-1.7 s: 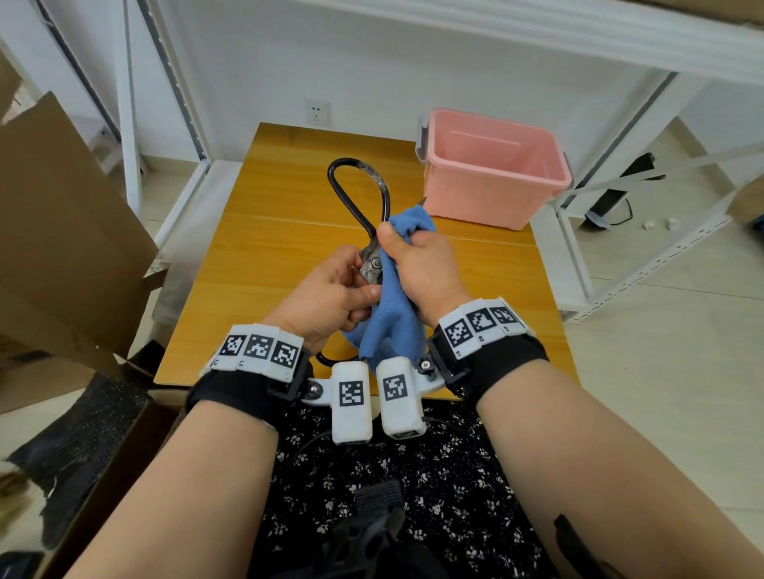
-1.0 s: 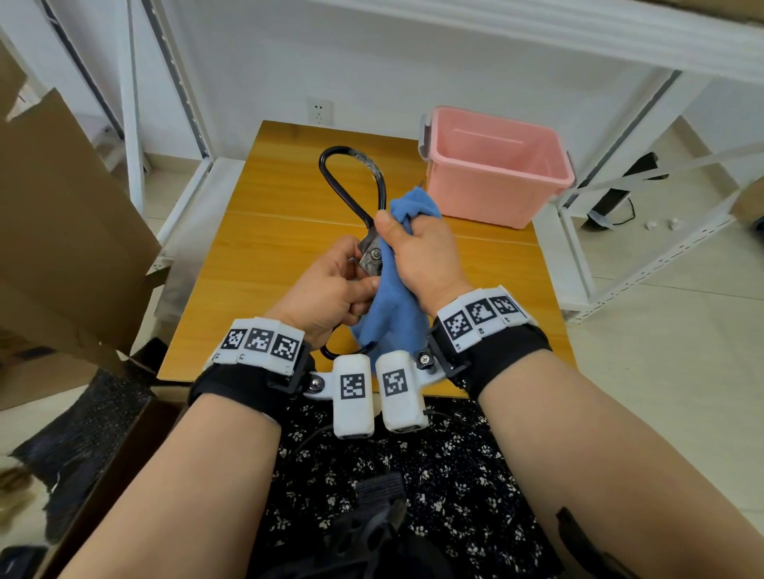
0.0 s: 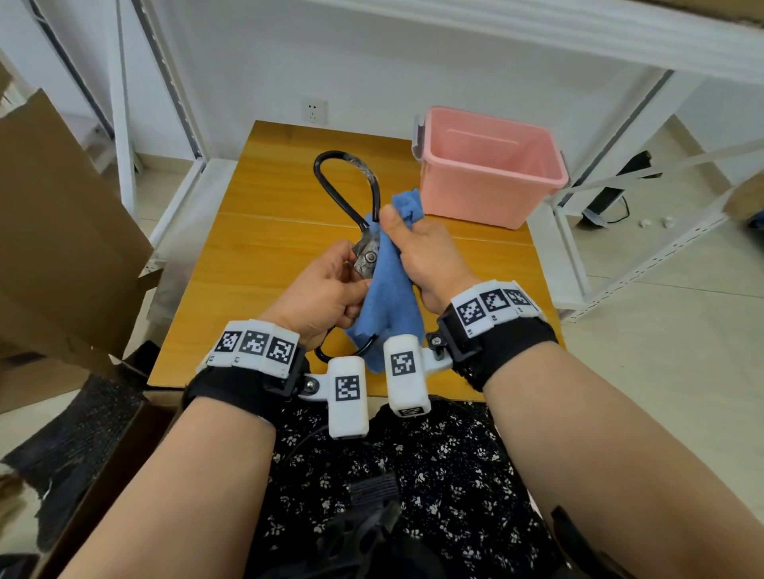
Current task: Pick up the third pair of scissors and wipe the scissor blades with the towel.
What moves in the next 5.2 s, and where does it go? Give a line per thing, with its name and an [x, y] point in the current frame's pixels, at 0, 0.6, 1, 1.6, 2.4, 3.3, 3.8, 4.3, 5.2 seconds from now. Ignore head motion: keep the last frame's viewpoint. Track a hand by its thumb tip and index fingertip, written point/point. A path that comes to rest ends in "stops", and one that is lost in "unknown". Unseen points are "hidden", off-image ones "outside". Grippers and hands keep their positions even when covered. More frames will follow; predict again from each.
large metal scissors with black loop handles: [368, 257] [368, 260] [352, 249] [352, 247] [359, 247] [350, 249] [342, 249] [341, 241] [351, 245]
blue towel: [390, 284] [392, 274] [381, 268] [383, 266] [388, 254] [382, 256] [405, 261] [384, 221] [389, 239]
left hand: [372, 282]/[362, 268] [372, 287]/[365, 274] [362, 274]/[359, 260] [363, 277]/[361, 264] [372, 278]/[361, 262] [365, 277]/[360, 260] [346, 279]/[335, 263] [351, 271]/[341, 257] [360, 274]/[344, 257]
right hand: [377, 212]/[375, 246] [382, 194]/[388, 244] [362, 221]/[364, 232] [358, 213]/[365, 235] [375, 179]/[387, 221] [361, 205]/[372, 224] [392, 214]/[383, 228] [393, 190]/[370, 202] [378, 195]/[369, 205]

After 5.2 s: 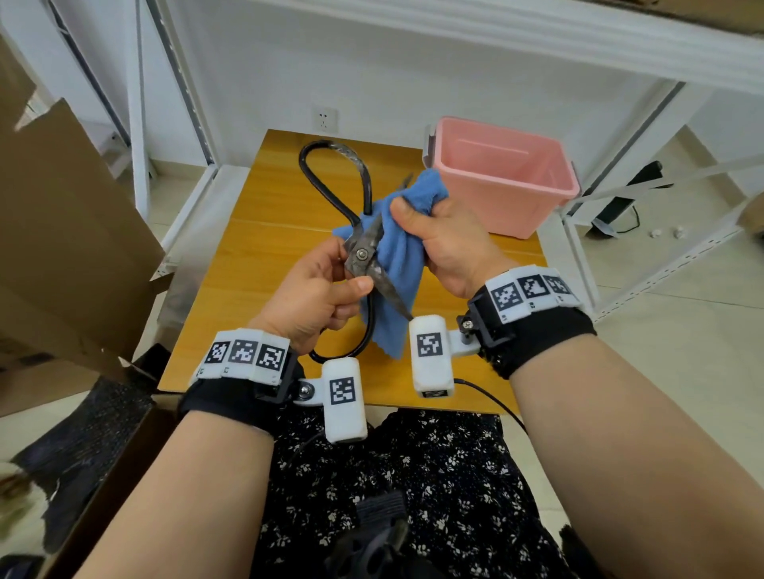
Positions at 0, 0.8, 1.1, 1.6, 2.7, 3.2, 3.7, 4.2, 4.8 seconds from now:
large metal scissors with black loop handles: [362, 254] [365, 254] [368, 251] [362, 248] [370, 261] [357, 270] [353, 258] [376, 259] [376, 266]
blue towel: [400, 248] [399, 241] [405, 241] [398, 218] [413, 227] [407, 223] [371, 210] [398, 208] [405, 206]
left hand: [371, 283]/[355, 266] [372, 283]/[356, 266] [374, 283]/[355, 266] [371, 277]/[359, 259] [376, 293]/[359, 277] [365, 299]/[354, 284] [365, 288]/[349, 273] [375, 289]/[362, 276] [383, 296]/[369, 276]
right hand: [390, 206]/[381, 215] [382, 193]/[380, 210] [399, 181]/[387, 203] [376, 211]/[375, 204] [427, 174]/[421, 186] [418, 178]/[421, 176] [371, 212]/[368, 205] [404, 176]/[402, 194] [421, 168]/[415, 196]

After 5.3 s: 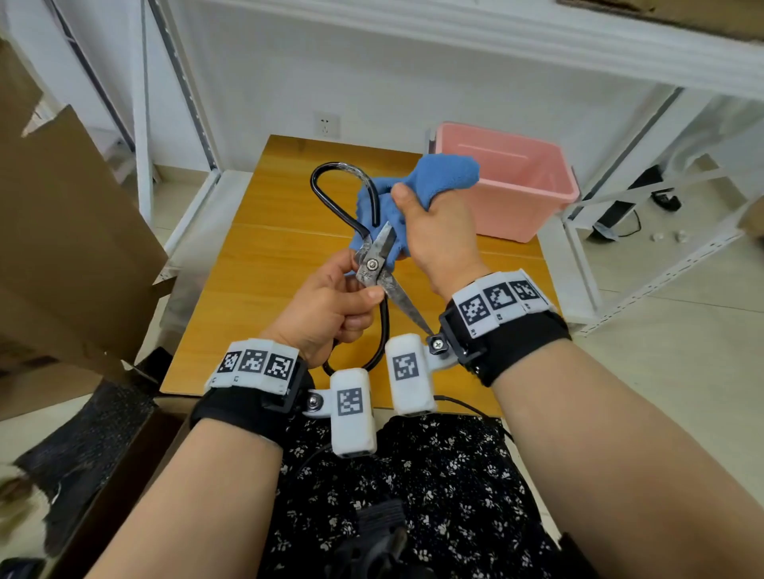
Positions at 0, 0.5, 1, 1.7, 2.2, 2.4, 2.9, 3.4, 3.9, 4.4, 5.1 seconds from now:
large metal scissors with black loop handles: [372, 264] [359, 268] [359, 266] [337, 264] [338, 273] [341, 272] [367, 269] [367, 280] [367, 283] [340, 285] [350, 273]
blue towel: [412, 193] [391, 200] [400, 221] [409, 218] [393, 203] [387, 213] [413, 244] [410, 273] [424, 257] [499, 191] [404, 292]
left hand: [382, 294]/[368, 277] [368, 297]/[350, 281] [367, 296]/[353, 279] [340, 293]/[334, 281] [344, 300]/[345, 289] [348, 299]/[344, 289] [380, 324]/[361, 225] [387, 332]/[376, 253] [355, 290]/[368, 280] [317, 287]/[329, 287] [321, 257]/[289, 231]
right hand: [397, 183]/[396, 209] [389, 190]/[384, 200] [398, 178]/[400, 204] [419, 175]/[409, 190] [414, 164]/[388, 183] [380, 198]/[380, 197] [411, 210]/[411, 212] [414, 222]/[421, 243] [454, 212]/[452, 231] [501, 160]/[510, 165] [403, 233]/[400, 245]

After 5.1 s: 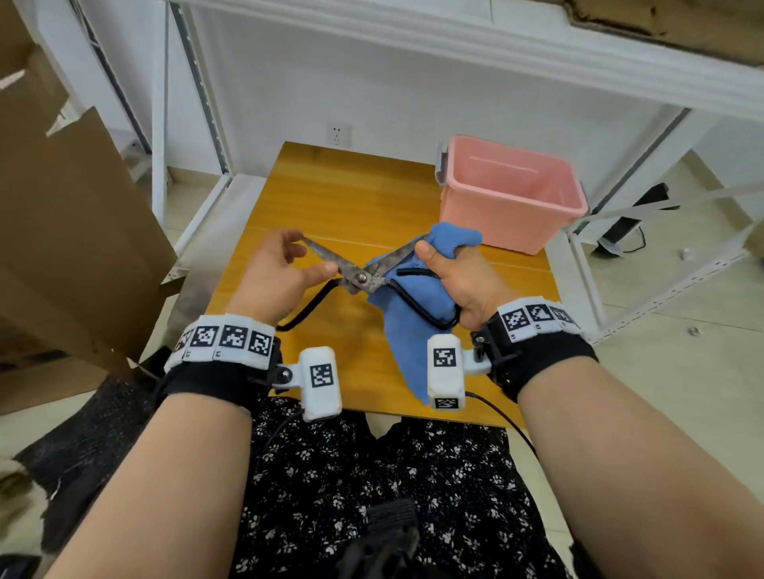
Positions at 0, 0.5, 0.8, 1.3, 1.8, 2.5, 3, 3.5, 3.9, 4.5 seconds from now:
large metal scissors with black loop handles: [362, 278] [367, 241] [379, 230] [364, 230] [341, 235] [373, 243] [374, 242] [371, 244] [379, 246] [351, 232]
blue towel: [414, 298] [411, 285] [415, 280] [408, 272] [405, 246] [413, 242] [414, 239] [410, 240] [417, 241] [409, 237]
left hand: [334, 262]/[303, 236] [313, 251]/[314, 236] [362, 259]/[376, 284] [347, 247]/[363, 245] [345, 237]/[340, 240] [378, 259]/[370, 255] [375, 257]/[359, 254] [374, 258]/[358, 254] [381, 262]/[364, 260] [350, 245]/[341, 245]
right hand: [416, 241]/[412, 253] [425, 230]/[414, 245] [437, 223]/[425, 243] [418, 220]/[409, 237] [415, 214]/[399, 226] [384, 246]/[388, 244] [385, 234]/[388, 239] [383, 239]/[387, 241] [389, 219]/[392, 235] [398, 234]/[394, 224]

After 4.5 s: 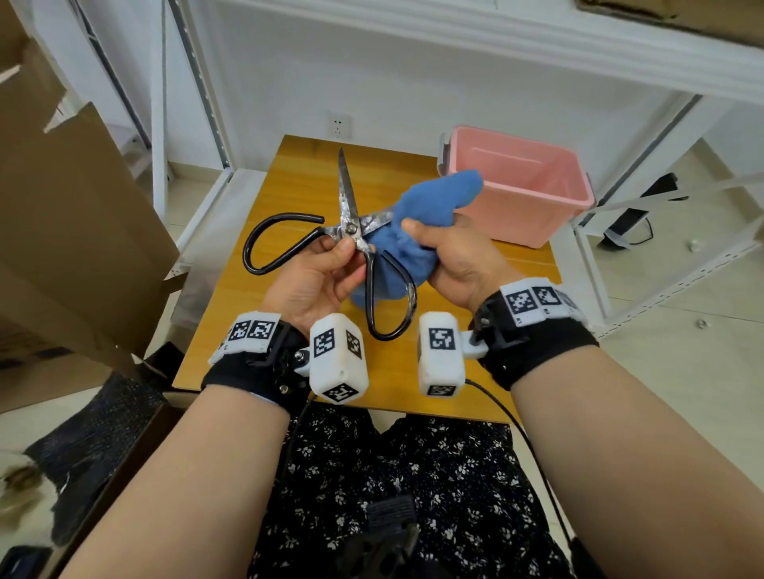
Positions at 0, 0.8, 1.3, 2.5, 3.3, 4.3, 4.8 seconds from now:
large metal scissors with black loop handles: [351, 228] [369, 239] [374, 240] [375, 238] [368, 247] [378, 244] [374, 252]
blue towel: [411, 233] [406, 242] [411, 239] [411, 236] [412, 257] [425, 261] [422, 271]
left hand: [350, 241]/[342, 241] [377, 256]/[375, 246] [383, 251]/[388, 239] [381, 253]/[387, 238] [372, 258]/[377, 255] [378, 256]/[375, 254] [376, 261]/[371, 263]
right hand: [399, 229]/[395, 219] [392, 218]/[392, 228] [392, 215]/[389, 227] [396, 209]/[392, 222] [424, 192]/[412, 218] [434, 194]/[426, 220] [434, 202]/[430, 228]

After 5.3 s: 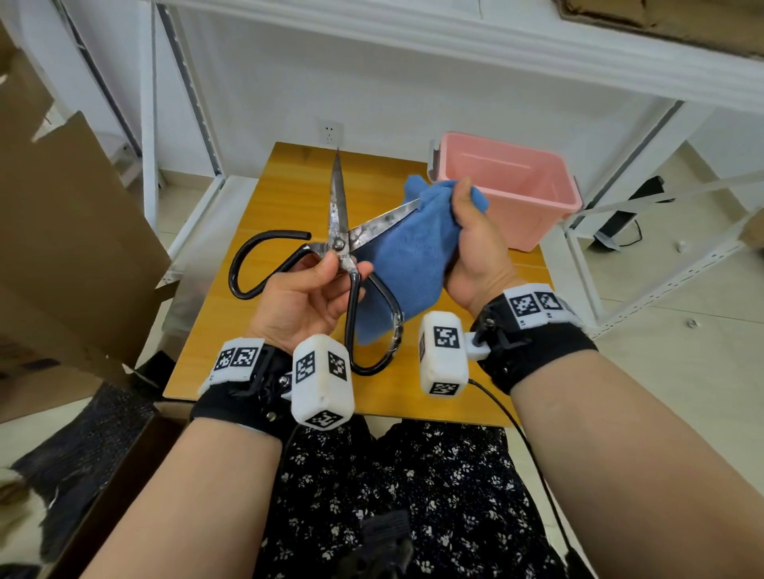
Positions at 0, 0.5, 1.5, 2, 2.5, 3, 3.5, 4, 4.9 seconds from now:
large metal scissors with black loop handles: [339, 244] [335, 237] [348, 238] [352, 245] [365, 243] [368, 241] [364, 241] [363, 244] [359, 255]
blue towel: [415, 248] [424, 253] [396, 235] [394, 237] [405, 240] [406, 237] [398, 226] [404, 233] [420, 245]
left hand: [339, 256]/[347, 255] [334, 251]/[343, 249] [350, 253]/[355, 236] [358, 259]/[358, 244] [369, 258]/[363, 243] [372, 256]/[359, 239] [369, 257]/[359, 245] [366, 259]/[358, 246] [358, 268]/[347, 258]
right hand: [459, 182]/[418, 196] [468, 185]/[442, 207] [355, 226]/[354, 232] [366, 240]/[369, 232] [384, 233]/[375, 231] [387, 224]/[383, 228] [379, 232]/[374, 230] [392, 231]/[387, 227] [432, 239]/[439, 235]

